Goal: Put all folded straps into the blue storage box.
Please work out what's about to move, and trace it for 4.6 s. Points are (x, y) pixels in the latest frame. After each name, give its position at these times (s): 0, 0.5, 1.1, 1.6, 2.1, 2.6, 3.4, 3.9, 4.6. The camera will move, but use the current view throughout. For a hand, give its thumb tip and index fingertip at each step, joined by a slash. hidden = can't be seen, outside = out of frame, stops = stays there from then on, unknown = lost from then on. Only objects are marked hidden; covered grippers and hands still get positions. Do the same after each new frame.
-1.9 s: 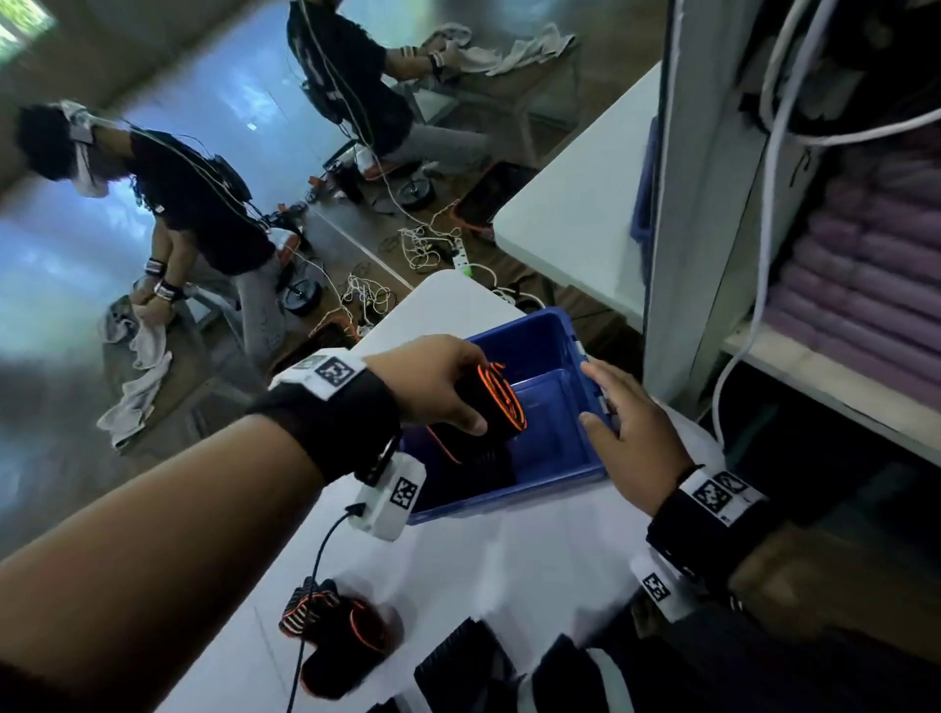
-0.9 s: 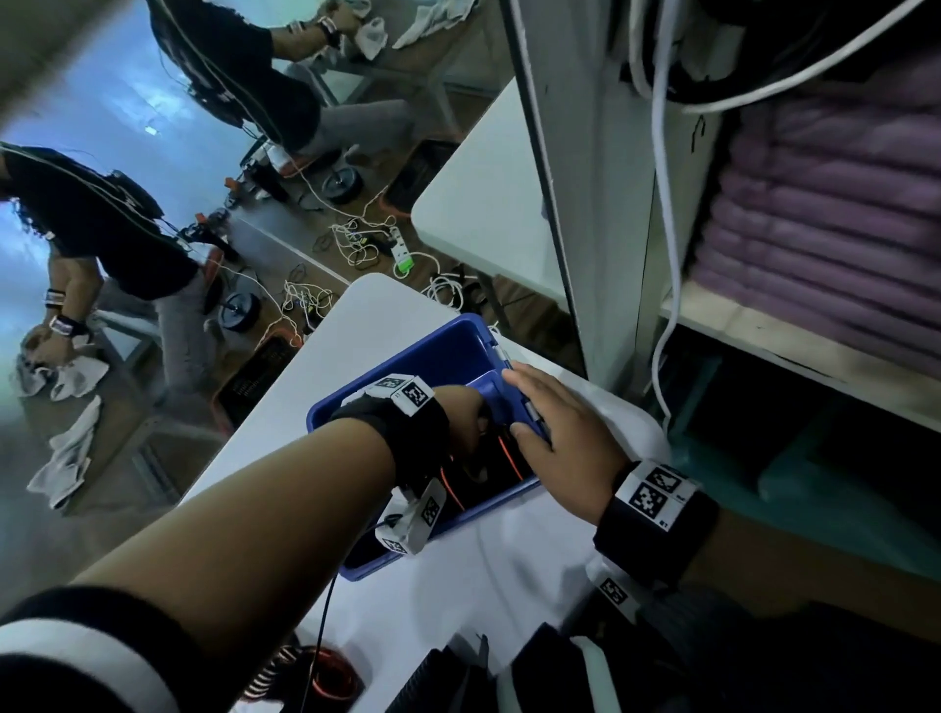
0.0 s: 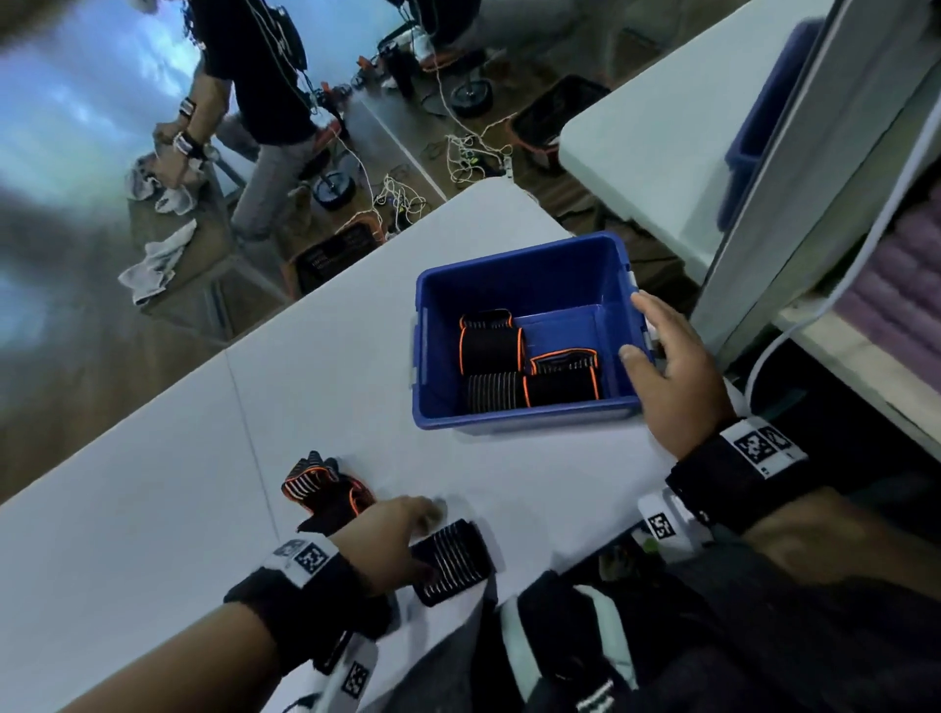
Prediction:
black strap with gray stripes: (450, 562) (459, 564) (555, 298) (559, 332) (565, 326) (539, 330) stops
black strap with orange trim: (331, 494) (331, 494) (331, 494) (331, 494) (331, 494) (331, 494) (348, 516) (333, 501) (329, 486)
blue storage box: (526, 335) (527, 337) (542, 337) (551, 349) (547, 345) (512, 343) (505, 348) stops
left hand: (432, 570)/(439, 520) (441, 590)/(437, 550) (540, 310)/(547, 268) (560, 309)/(549, 309) (567, 306)/(558, 283) (325, 465)/(325, 425) (334, 515)/(339, 490) (304, 479)/(310, 483) (322, 493)/(311, 474)
right hand: (632, 348)/(638, 296) (630, 350)/(638, 296) (624, 349)/(634, 295) (625, 349)/(635, 292) (624, 351)/(633, 295) (607, 345)/(605, 291) stops

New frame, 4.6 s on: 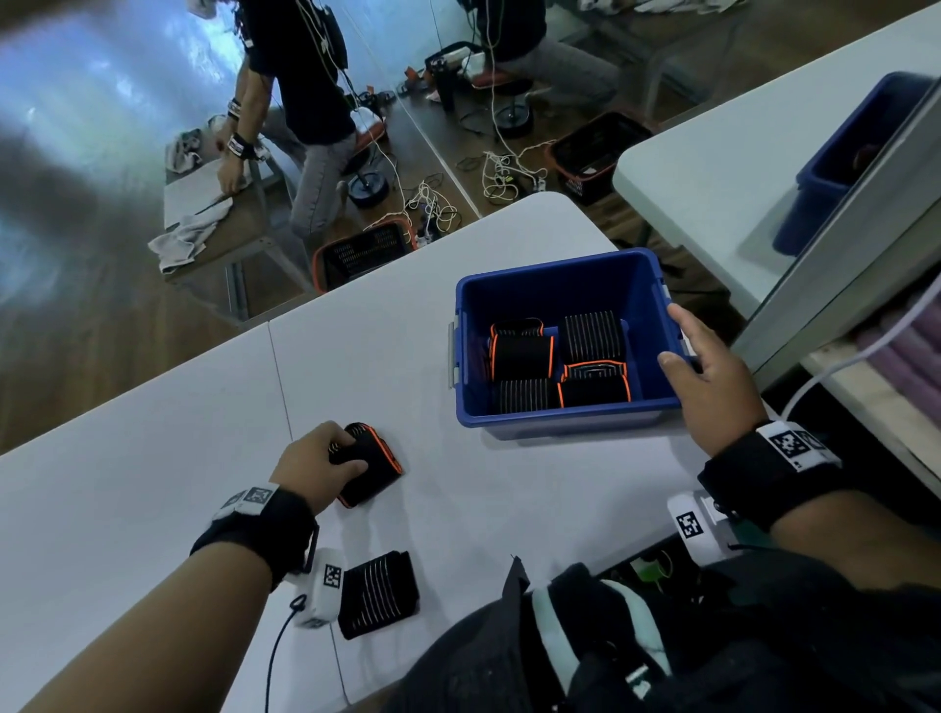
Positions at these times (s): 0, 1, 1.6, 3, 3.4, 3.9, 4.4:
black strap with orange trim: (366, 463) (515, 326) (541, 372) (516, 397) stops
black strap with gray stripes: (378, 592) (378, 592) (378, 592) (383, 594) (388, 595) (591, 321) (586, 345)
left hand: (361, 468)/(351, 448) (514, 329)/(533, 278) (521, 383)/(527, 361) (374, 601)/(386, 562) (382, 604)/(378, 577) (575, 312)/(566, 281) (587, 328)/(586, 312)

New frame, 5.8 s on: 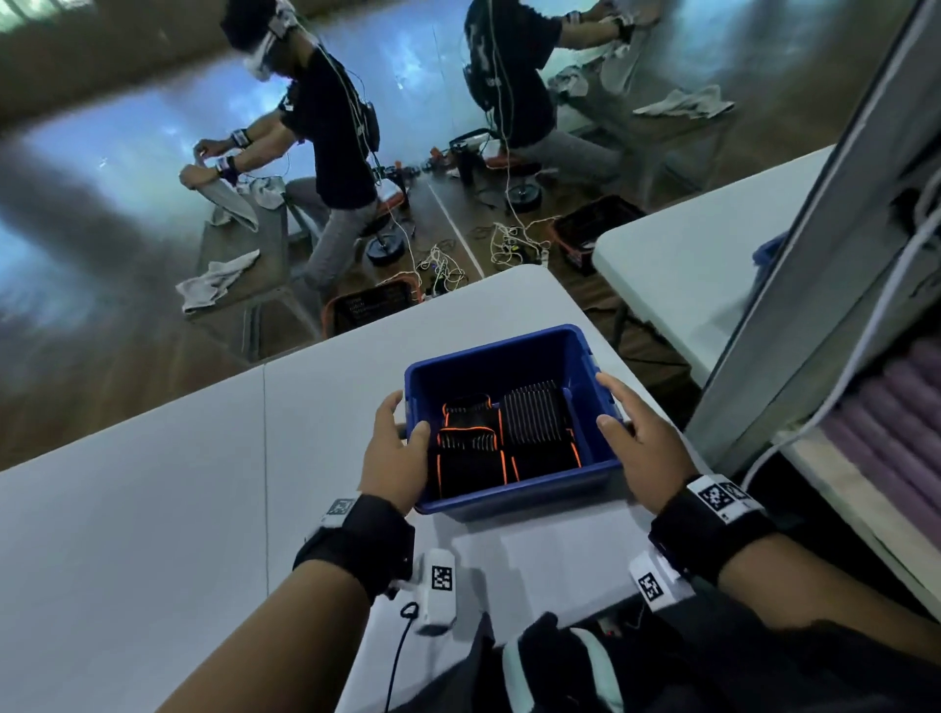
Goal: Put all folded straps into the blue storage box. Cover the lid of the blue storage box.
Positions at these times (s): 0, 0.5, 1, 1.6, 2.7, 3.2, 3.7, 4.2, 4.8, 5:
blue storage box: (510, 422) (505, 423) hidden hidden hidden hidden hidden hidden hidden (474, 453)

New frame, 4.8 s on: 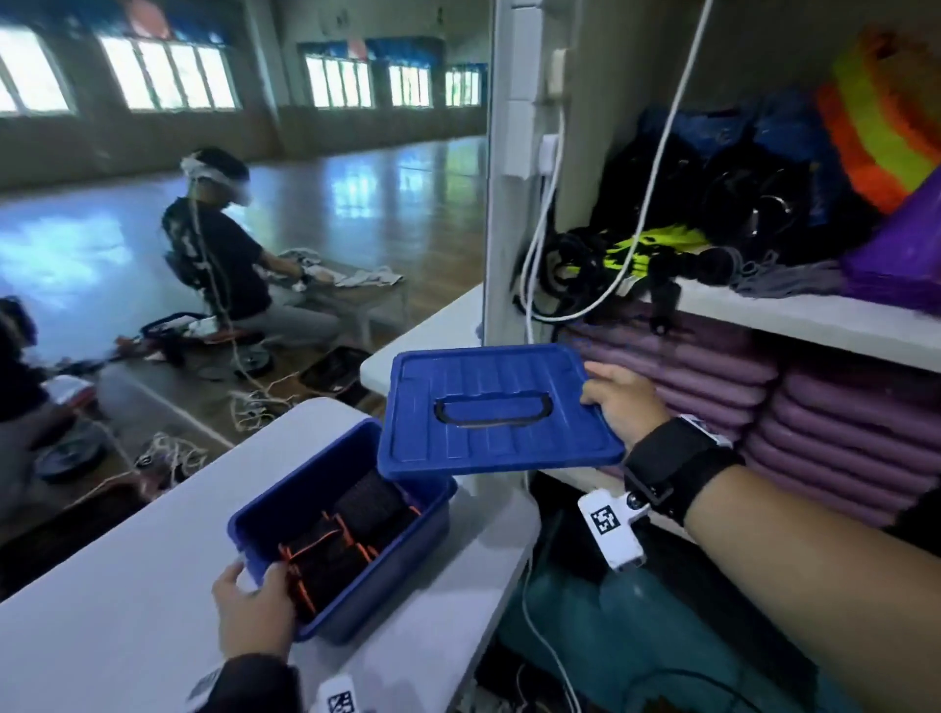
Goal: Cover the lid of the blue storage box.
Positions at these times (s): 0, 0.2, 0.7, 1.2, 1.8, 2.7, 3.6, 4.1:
blue storage box: hidden (341, 554) (374, 555) (379, 548) (375, 548) (371, 547) (307, 603) (303, 605)
blue box lid with handle: hidden (434, 443) (383, 458) (353, 508) (355, 520) (356, 521) (287, 577) (281, 583)

